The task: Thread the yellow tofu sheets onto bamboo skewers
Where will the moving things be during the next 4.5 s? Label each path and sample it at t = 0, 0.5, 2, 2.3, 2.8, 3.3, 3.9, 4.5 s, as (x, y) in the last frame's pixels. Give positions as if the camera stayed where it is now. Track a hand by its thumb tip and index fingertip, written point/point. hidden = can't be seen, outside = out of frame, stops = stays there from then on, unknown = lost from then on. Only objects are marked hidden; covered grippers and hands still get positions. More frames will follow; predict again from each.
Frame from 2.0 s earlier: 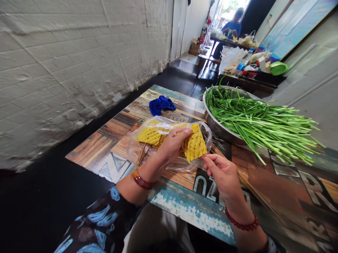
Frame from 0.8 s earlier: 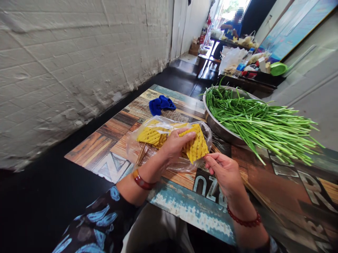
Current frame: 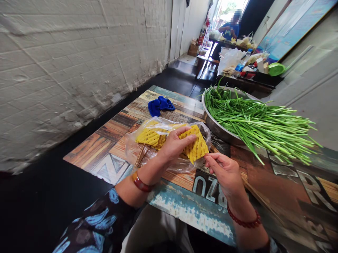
left hand: (200, 136)/(196, 134) (198, 134)/(194, 134) (197, 132)/(194, 136) (199, 135)/(194, 137) (200, 137)/(194, 140) (201, 138)/(196, 141) (196, 133)/(195, 139) (195, 131)/(195, 138)

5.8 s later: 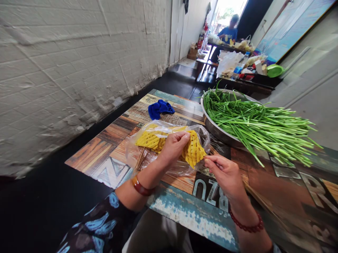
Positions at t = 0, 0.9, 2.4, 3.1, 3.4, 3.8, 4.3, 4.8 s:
yellow scored tofu sheet: (193, 149) (196, 142) (183, 134) (187, 136) (189, 136) (199, 129) (196, 130) (200, 128)
thin bamboo skewer: (206, 160) (206, 160) (194, 166) (198, 160) (203, 156) (206, 155) (209, 157) (212, 159)
left hand: (193, 135)/(191, 144) (191, 130)/(194, 132) (187, 131)/(186, 126) (184, 126)/(188, 127) (183, 123)/(192, 127) (181, 122)/(191, 122) (165, 114)/(177, 117) (170, 118)/(181, 120)
right hand: (205, 160)/(201, 161) (203, 157)/(203, 157) (193, 167)/(190, 169) (196, 163)/(194, 160) (203, 160)/(199, 158) (206, 157)/(201, 157) (208, 159)/(204, 157) (211, 159)/(206, 155)

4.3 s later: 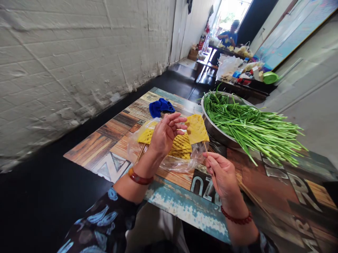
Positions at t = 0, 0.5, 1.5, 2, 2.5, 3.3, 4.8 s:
yellow scored tofu sheet: (197, 129) (200, 127) (178, 147) (148, 151) (153, 139) (149, 138) (151, 134)
thin bamboo skewer: (208, 155) (210, 157) (195, 181) (161, 194) (159, 172) (144, 165) (146, 157)
left hand: (169, 112)/(180, 116) (173, 116)/(184, 119) (166, 149)/(170, 146) (148, 149)/(150, 145) (149, 131)/(150, 129) (136, 127)/(141, 113) (143, 141)/(145, 134)
right hand: (208, 156)/(203, 155) (210, 157)/(205, 154) (194, 186)/(191, 179) (153, 201)/(155, 191) (149, 168)/(153, 167) (135, 163)/(141, 163) (137, 149)/(143, 154)

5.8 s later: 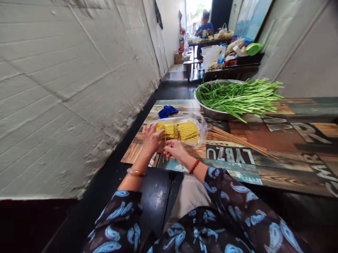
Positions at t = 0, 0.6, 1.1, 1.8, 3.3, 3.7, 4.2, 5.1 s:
thin bamboo skewer: hidden hidden hidden hidden hidden (236, 133) (215, 132) (211, 136)
left hand: (160, 139)/(164, 131) (186, 143)/(189, 138) (207, 148)/(210, 142) (218, 140)/(218, 135) (201, 135)/(198, 138) (182, 135)/(182, 138) (183, 127)/(184, 122) (183, 127)/(181, 129)
right hand: (163, 150)/(161, 147) (216, 136)/(211, 135) (223, 137)/(221, 136) (227, 138)/(224, 137) (226, 138)/(224, 139) (231, 132)/(229, 131) (207, 130)/(201, 130) (204, 132)/(201, 134)

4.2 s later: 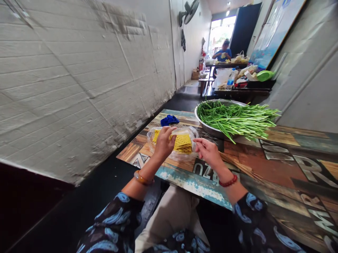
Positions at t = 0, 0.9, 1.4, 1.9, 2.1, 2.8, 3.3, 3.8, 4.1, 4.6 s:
yellow scored tofu sheet: (183, 141) (183, 141) (184, 143) (188, 143) (185, 142) (188, 143) (194, 145) (185, 147) (183, 148) (189, 148)
thin bamboo skewer: (203, 148) (203, 151) (204, 158) (204, 158) (204, 158) (203, 155) (206, 150) (199, 155) (201, 158) (204, 159)
left hand: (175, 137)/(178, 132) (178, 137)/(176, 139) (181, 136)/(178, 139) (183, 138)/(178, 132) (182, 139)/(175, 131) (184, 142)/(174, 130) (185, 144)/(178, 130) (178, 145)/(170, 131) (179, 145)/(179, 126) (184, 139)/(185, 129)
right hand: (195, 144)/(191, 143) (196, 146)/(194, 147) (196, 148)/(194, 148) (195, 149)/(195, 149) (195, 148)/(195, 148) (196, 146)/(196, 151) (197, 145)/(199, 145) (191, 147)/(191, 147) (193, 146)/(192, 147) (192, 148)/(193, 149)

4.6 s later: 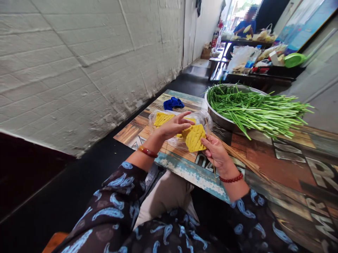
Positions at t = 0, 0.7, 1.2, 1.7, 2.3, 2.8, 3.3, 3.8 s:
yellow scored tofu sheet: (195, 138) (199, 134) (200, 132) (197, 121) (191, 120) stops
thin bamboo skewer: (212, 153) (211, 147) (214, 141) (215, 145) (213, 138) (219, 141) (208, 152) (205, 154)
left hand: (191, 126)/(192, 115) (197, 137)/(199, 132) (199, 132)/(198, 132) (199, 118)/(199, 116) (189, 117)/(189, 117) (191, 120)/(190, 117) (192, 120)/(193, 118) (195, 122)/(194, 119)
right hand: (200, 139)/(199, 140) (203, 138)/(203, 136) (207, 133)/(206, 134) (205, 138)/(204, 144) (209, 137)/(206, 134) (216, 141)/(212, 134) (203, 142)/(198, 143) (201, 146)/(196, 138)

